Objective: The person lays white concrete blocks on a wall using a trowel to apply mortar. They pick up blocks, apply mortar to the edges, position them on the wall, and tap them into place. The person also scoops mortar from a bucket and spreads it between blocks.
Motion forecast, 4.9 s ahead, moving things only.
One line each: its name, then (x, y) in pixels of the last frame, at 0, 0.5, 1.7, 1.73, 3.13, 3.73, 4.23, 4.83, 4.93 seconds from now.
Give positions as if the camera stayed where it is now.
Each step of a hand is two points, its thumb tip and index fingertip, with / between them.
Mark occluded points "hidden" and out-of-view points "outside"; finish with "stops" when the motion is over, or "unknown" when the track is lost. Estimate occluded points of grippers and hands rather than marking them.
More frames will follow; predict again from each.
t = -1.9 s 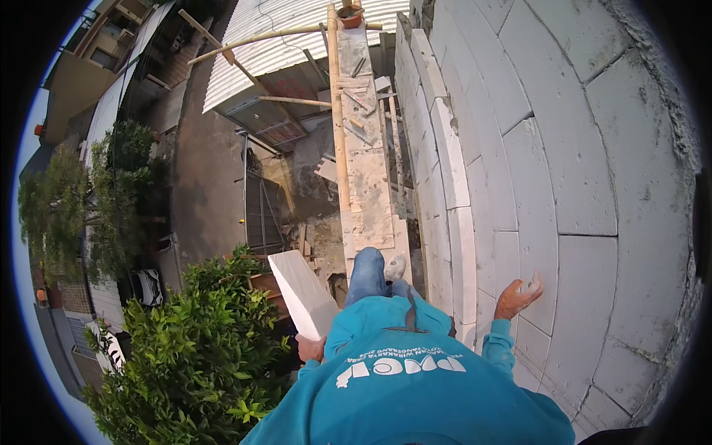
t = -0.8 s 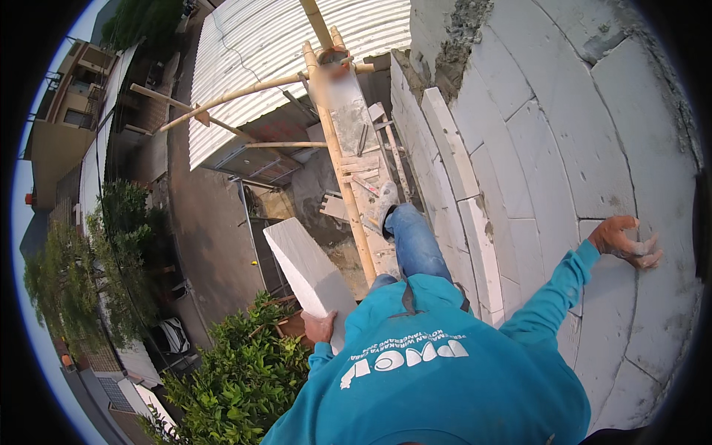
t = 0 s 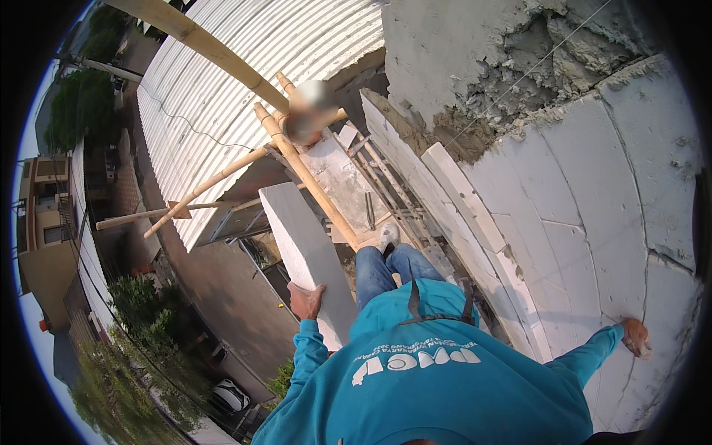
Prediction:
white concrete block: (308, 258) (270, 161) (350, 104) (352, 106) (394, 111) (394, 108) (392, 107) (404, 117) (404, 116)
left hand: (322, 285)/(296, 285) (274, 181)/(248, 177) (351, 98)/(345, 110) (353, 99)/(347, 111) (389, 107)/(380, 110) (393, 107)/(382, 108) (397, 107)/(384, 108) (392, 101)/(391, 95) (394, 103)/(391, 94)
right hand: (650, 333)/(652, 347) (527, 255)/(544, 255) (352, 134)/(360, 112) (356, 135)/(363, 114) (406, 135)/(414, 123) (411, 136)/(417, 123) (413, 136)/(418, 124) (383, 215)/(387, 215) (373, 229)/(377, 231)

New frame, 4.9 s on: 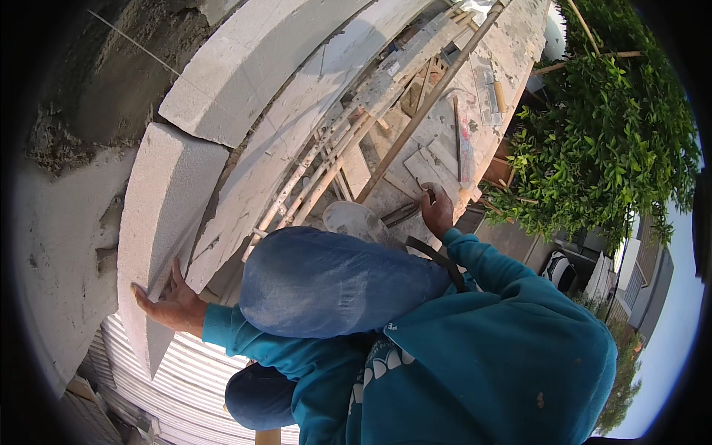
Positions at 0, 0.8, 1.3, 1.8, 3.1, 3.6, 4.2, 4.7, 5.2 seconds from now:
white concrete block: (162, 228) (159, 240) (156, 239) (158, 248) (160, 246) (159, 260) (160, 260) (159, 263) (158, 248)
red-handled claw hammer: (458, 139) (465, 114) (247, 101) (181, 108) (200, 119) (219, 100) (219, 82) (208, 122) (228, 206)
left hand: (140, 277)/(137, 280) (141, 283)/(149, 268) (139, 279)/(146, 264) (139, 276)/(152, 261) (144, 271)/(162, 269) (143, 264)/(175, 284) (142, 258)/(173, 276) (145, 259)/(174, 277) (143, 269)/(164, 278)
right hand: (423, 193)/(423, 185) (466, 143)/(478, 144) (354, 139)/(349, 109) (278, 118)/(268, 65) (293, 120)/(272, 81) (309, 111)/(296, 74) (298, 107)/(288, 72) (286, 126)/(274, 100) (305, 167)/(280, 147)

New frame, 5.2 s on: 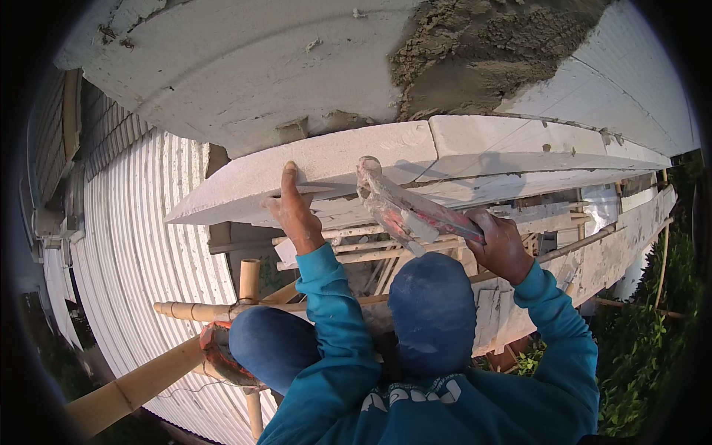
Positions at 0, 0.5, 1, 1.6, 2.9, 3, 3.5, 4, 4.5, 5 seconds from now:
white concrete block: (306, 169) (314, 168) (299, 175) (295, 176) (279, 179) (275, 183) (292, 179) (326, 167) (320, 168) (290, 182)
red-handled claw hammer: (417, 211) (396, 225) (409, 185) (371, 157) (275, 157) (271, 151) (344, 141) (499, 293) (519, 299) hidden
left hand: (291, 166)/(272, 188) (286, 168)/(284, 180) (295, 167)/(274, 202) (279, 174)/(275, 193) (281, 177)/(275, 189) (282, 178)/(277, 189) (283, 166)/(273, 199) (266, 155)/(260, 162) (266, 163)/(263, 171) (284, 158)/(277, 197)
right hand: (464, 238)/(467, 215) (456, 239)/(457, 212) (451, 221)/(454, 201) (418, 190)/(420, 170) (339, 168)/(333, 144) (339, 169)/(333, 143) (394, 188)/(397, 165) (488, 312)/(496, 313) (503, 311)/(512, 318) (400, 169)/(391, 127)

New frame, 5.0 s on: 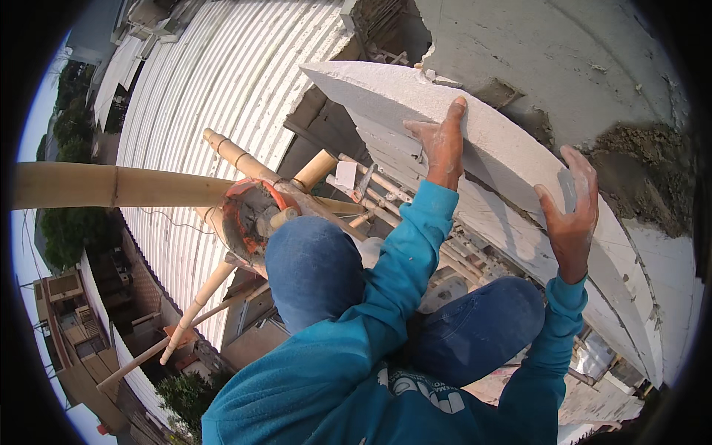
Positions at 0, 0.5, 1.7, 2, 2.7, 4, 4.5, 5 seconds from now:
white concrete block: (451, 125) (417, 105) (371, 264) (355, 286) (285, 342) (286, 344) (260, 359) (262, 347)
wooden-handled trowel: (277, 220) (277, 220) (277, 220) (277, 220) (277, 220) (277, 220) (264, 231) (288, 224)
left hand: (461, 102)/(414, 125) (468, 111)/(417, 132) (264, 191)/(294, 218) (264, 248)/(274, 248) (239, 376)/(239, 371) (268, 385)/(265, 383) (285, 397)/(278, 395) (271, 391)/(265, 391)
right hand: (543, 195)/(566, 162) (491, 169)/(502, 109) (448, 318)/(467, 259) (442, 339)/(458, 288) (392, 335)/(380, 304) (395, 333)/(381, 301) (292, 246)/(296, 229) (353, 244)/(336, 216)

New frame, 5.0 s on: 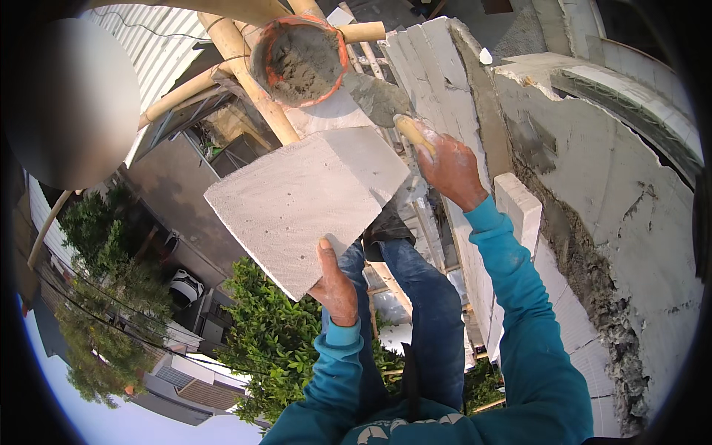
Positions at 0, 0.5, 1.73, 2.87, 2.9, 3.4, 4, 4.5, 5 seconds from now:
white concrete block: (306, 200) (308, 203) (313, 176) (342, 150) (343, 149) (345, 145) (360, 157) (357, 180) (347, 198)
wooden-handled trowel: (389, 111) (417, 116) (392, 207) hidden hidden (509, 175) (466, 158) (480, 120) (440, 97)
left hand: (321, 246)/(292, 242) (322, 242)/(287, 236) (340, 197)/(317, 188) (386, 197)/(332, 176) (386, 197)/(332, 176) (386, 198)/(332, 172) (394, 208)/(348, 180) (384, 225)/(368, 210) (373, 239)/(357, 225)
right hand: (419, 149)/(416, 120) (432, 164)/(442, 142) (391, 265)/(407, 246) (399, 252)/(415, 234) (398, 252)/(412, 235) (453, 234)/(471, 220) (445, 230)/(455, 209) (456, 201)/(471, 181) (438, 183)/(449, 167)

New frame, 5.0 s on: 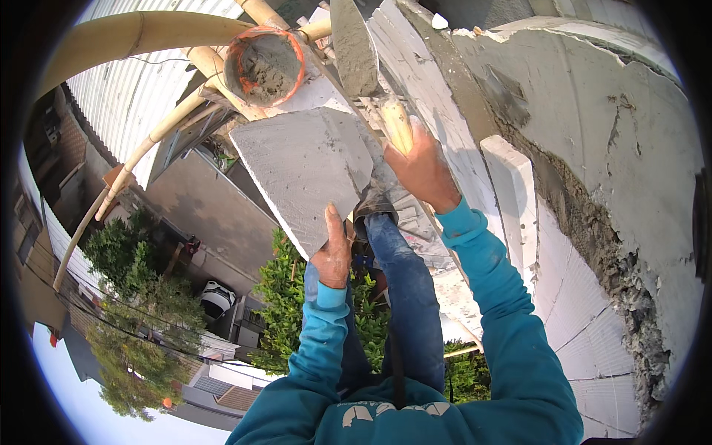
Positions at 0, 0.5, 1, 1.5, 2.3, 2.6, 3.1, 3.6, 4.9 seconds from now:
white concrete block: (306, 176) (304, 181) (309, 183) (304, 187) (303, 181) (310, 182) (314, 191) (318, 196) (321, 204)
wooden-handled trowel: (363, 67) (388, 43) (419, 65) (351, 135) (357, 136) (453, 96) (356, 132) (362, 104) (373, 51)
left hand: (335, 210)/(321, 200) (337, 221)/(325, 211) (344, 224)/(333, 215) (342, 223)/(330, 213) (340, 218)/(327, 208) (347, 222)/(333, 213) (352, 230)/(344, 221) (356, 230)/(348, 222) (359, 251)/(349, 241)
right hand: (387, 148)/(403, 132) (378, 152)/(391, 130) (374, 147)/(397, 121) (380, 175)/(399, 149) (386, 193)/(401, 169) (389, 184)/(403, 163) (382, 186)/(396, 164) (391, 176)/(409, 150) (378, 140)/(398, 123)

